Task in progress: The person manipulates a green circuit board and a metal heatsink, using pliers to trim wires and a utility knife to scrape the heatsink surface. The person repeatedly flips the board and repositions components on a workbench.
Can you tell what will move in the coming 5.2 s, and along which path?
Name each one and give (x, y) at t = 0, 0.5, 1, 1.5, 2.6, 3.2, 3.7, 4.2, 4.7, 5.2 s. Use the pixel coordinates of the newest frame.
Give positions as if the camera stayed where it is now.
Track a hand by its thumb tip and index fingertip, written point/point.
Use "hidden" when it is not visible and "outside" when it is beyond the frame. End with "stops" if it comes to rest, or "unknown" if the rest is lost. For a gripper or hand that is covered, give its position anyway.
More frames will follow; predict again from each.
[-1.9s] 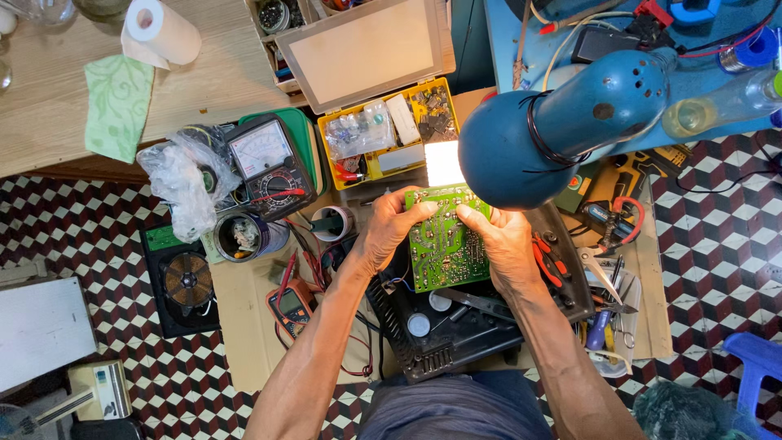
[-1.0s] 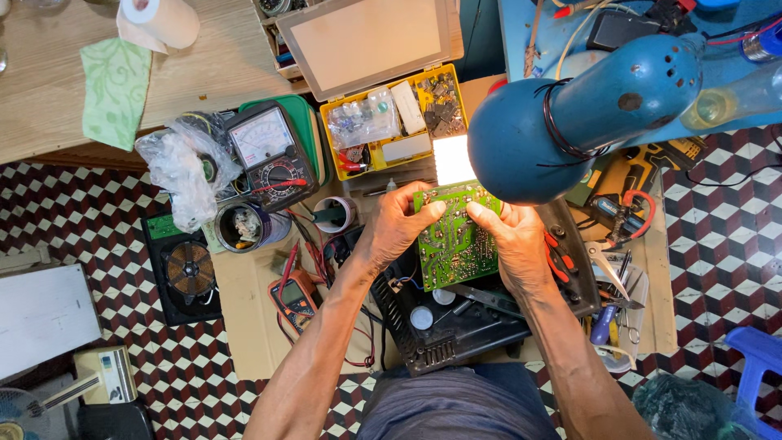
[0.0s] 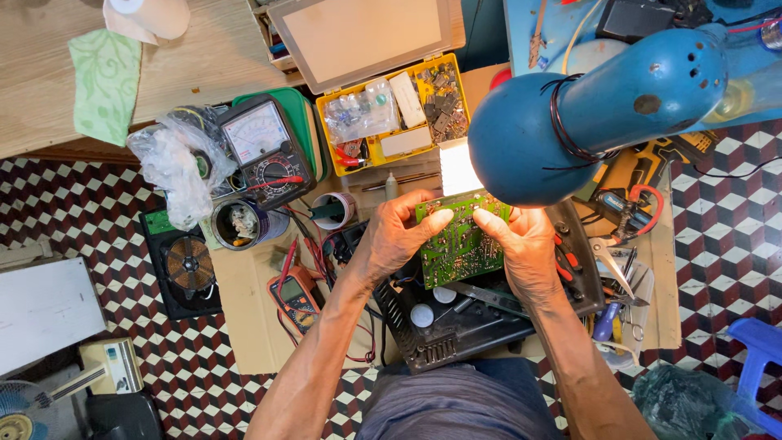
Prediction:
green and yellow circuit board with metal heatsink: (463, 232) (461, 232) (457, 231) (458, 231) (456, 233) (455, 233) (455, 233) (449, 235) (435, 226) (441, 236)
left hand: (446, 217)/(450, 206) (444, 220)/(447, 205) (440, 216)/(442, 203) (443, 218)/(442, 205) (437, 217)/(438, 208) (436, 218)/(439, 206) (445, 215)/(435, 212) (444, 228)/(438, 205) (433, 242)/(431, 219) (446, 250)/(444, 228)
right hand: (480, 217)/(492, 180) (478, 216)/(485, 184) (474, 212)/(477, 186) (476, 215)/(485, 181) (472, 214)/(478, 183) (470, 217)/(478, 179) (469, 218)/(482, 177) (465, 221)/(476, 179) (494, 208)/(491, 177) (482, 223)/(499, 190)

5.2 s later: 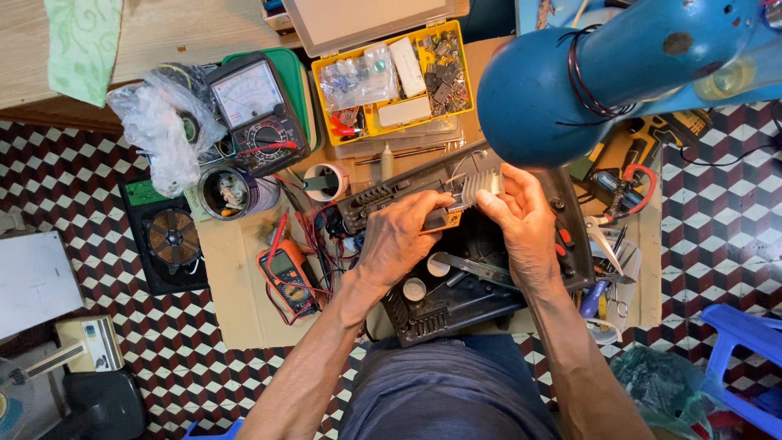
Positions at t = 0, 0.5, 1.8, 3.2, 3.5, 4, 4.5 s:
green and yellow circuit board with metal heatsink: (442, 210) (447, 220) (426, 230) (418, 227) (435, 227) (437, 222) (419, 227)
left hand: (447, 224)/(447, 201) (431, 243)/(451, 213) (435, 270)/(446, 260) (422, 234)/(441, 237) (436, 257)/(431, 220) (428, 239)/(448, 216) (429, 252)/(443, 242)
right hand: (484, 198)/(502, 166) (516, 201)/(504, 186) (487, 241)/(485, 209) (464, 241)/(456, 227) (467, 237)/(460, 222) (466, 236)/(462, 221) (463, 246)/(455, 233)

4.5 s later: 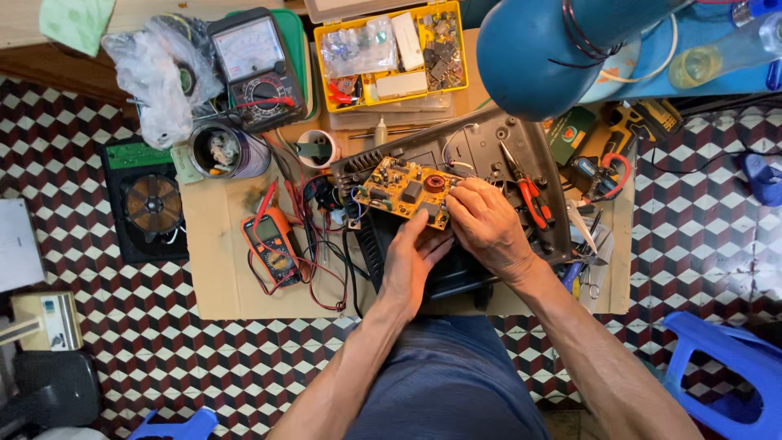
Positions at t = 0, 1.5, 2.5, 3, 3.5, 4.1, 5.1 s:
green and yellow circuit board with metal heatsink: (411, 193) (407, 183) (379, 187) (416, 192) (420, 196) stops
left hand: (419, 218)/(432, 212) (433, 232)/(431, 233) (384, 188)/(414, 193) (413, 187)/(405, 158) (434, 177)/(416, 147) (429, 176)/(419, 147) (427, 178)/(418, 152)
right hand: (452, 212)/(446, 196) (438, 224)/(442, 195) (434, 202)/(421, 177) (445, 162)/(448, 151) (449, 159)/(449, 154) (449, 161)/(452, 152) (447, 160)/(454, 149)

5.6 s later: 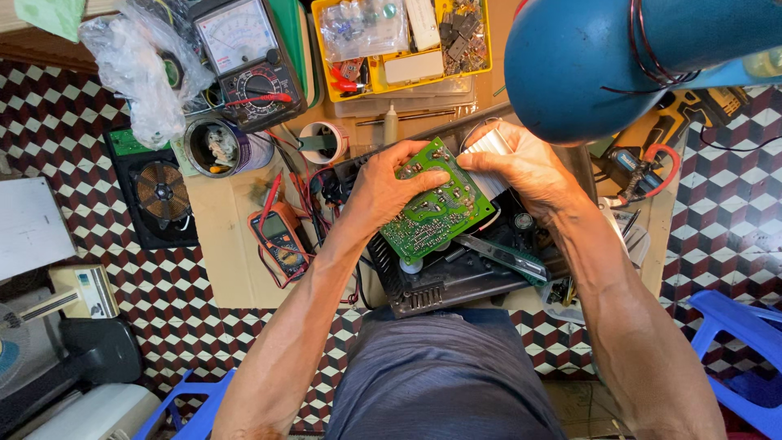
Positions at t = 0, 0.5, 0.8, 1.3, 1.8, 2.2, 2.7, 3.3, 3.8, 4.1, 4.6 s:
green and yellow circuit board with metal heatsink: (435, 202) (435, 204) (435, 204) (434, 203) (437, 204) (439, 204) (439, 202) (402, 215) (391, 221) (388, 227) (380, 231)
left hand: (442, 178)/(435, 149) (450, 184)/(435, 150) (450, 183)/(433, 147) (452, 191)/(430, 143) (441, 182)/(430, 143) (439, 178)/(431, 144) (429, 191)/(427, 162) (435, 238)/(442, 223) (430, 231)/(431, 214) (433, 240)/(426, 217) (435, 243)/(425, 219)
right hand: (465, 162)/(469, 148) (465, 162)/(469, 154) (465, 162)/(467, 153) (461, 162)/(469, 151) (460, 161)/(473, 152) (461, 160)/(473, 151) (483, 170)/(471, 162) (453, 212)/(466, 192) (459, 219)/(473, 194) (460, 221)/(469, 197) (456, 217)/(464, 196)

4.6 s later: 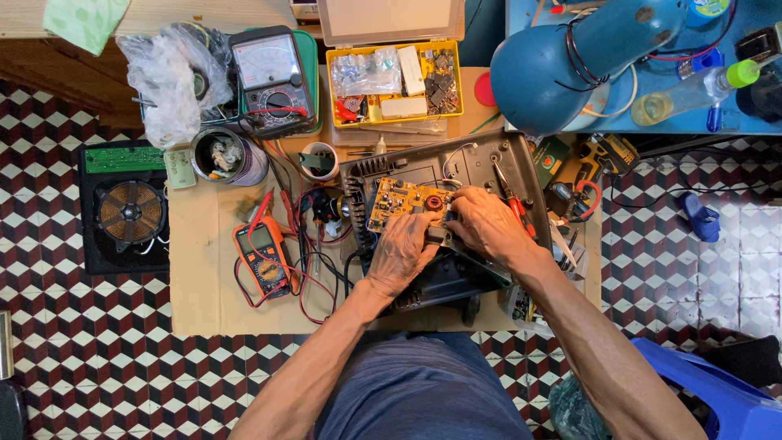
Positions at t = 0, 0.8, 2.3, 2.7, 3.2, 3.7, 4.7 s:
green and yellow circuit board with metal heatsink: (413, 207) (412, 207) (409, 215) (433, 221) stops
red and black needle-nose pliers: (513, 202) (513, 202) (513, 202) (513, 202) (508, 206) (536, 200) (512, 226)
small dark electronic component with metal legs: hidden hidden (463, 231) (456, 216) (470, 184) (471, 168) (456, 169)
left hand: (434, 247)/(433, 218) (434, 250)/(436, 217) (429, 258)/(435, 221) (446, 215)/(458, 213) (460, 186)/(465, 176) (459, 168)/(465, 163) (449, 171)/(451, 168)
right hand: (450, 227)/(456, 209) (448, 224)/(454, 210) (487, 227)/(474, 219) (470, 222)/(452, 223) (506, 213)/(512, 205) (525, 202)/(531, 189) (505, 236)/(482, 232)

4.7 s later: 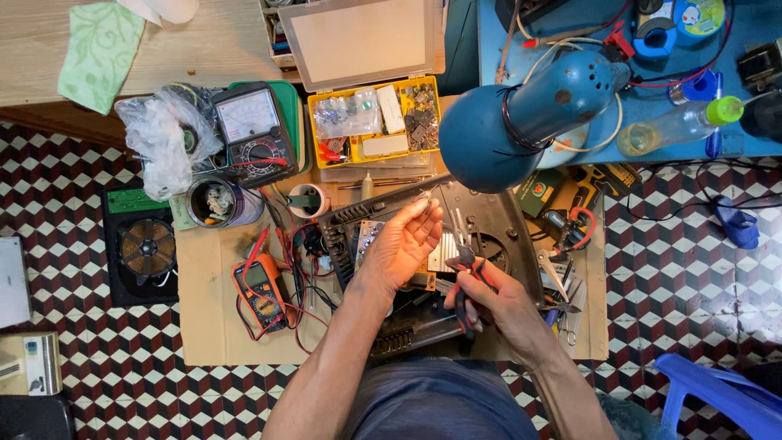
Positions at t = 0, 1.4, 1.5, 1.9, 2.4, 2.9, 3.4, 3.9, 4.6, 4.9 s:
small dark electronic component with metal legs: (428, 200) (428, 195) (428, 195) (428, 195) (429, 195) (429, 192) (426, 194) (430, 200) (439, 213) (441, 218)
left hand: (419, 203)/(425, 199) (424, 205)/(432, 188) (424, 204)/(431, 189) (424, 205)/(430, 192) (424, 205)/(431, 193) (418, 204)/(431, 185) (417, 200)/(429, 185) (422, 201)/(433, 193) (433, 208)/(445, 201) (436, 214)/(446, 207)
right hand: (465, 276)/(448, 268) (463, 262)/(443, 266) (463, 261)/(444, 265) (461, 265)/(448, 268) (461, 266)/(447, 269) (468, 264)/(444, 267) (467, 264)/(446, 269) (463, 270)/(454, 281) (476, 274)/(471, 263) (478, 277)/(472, 264)

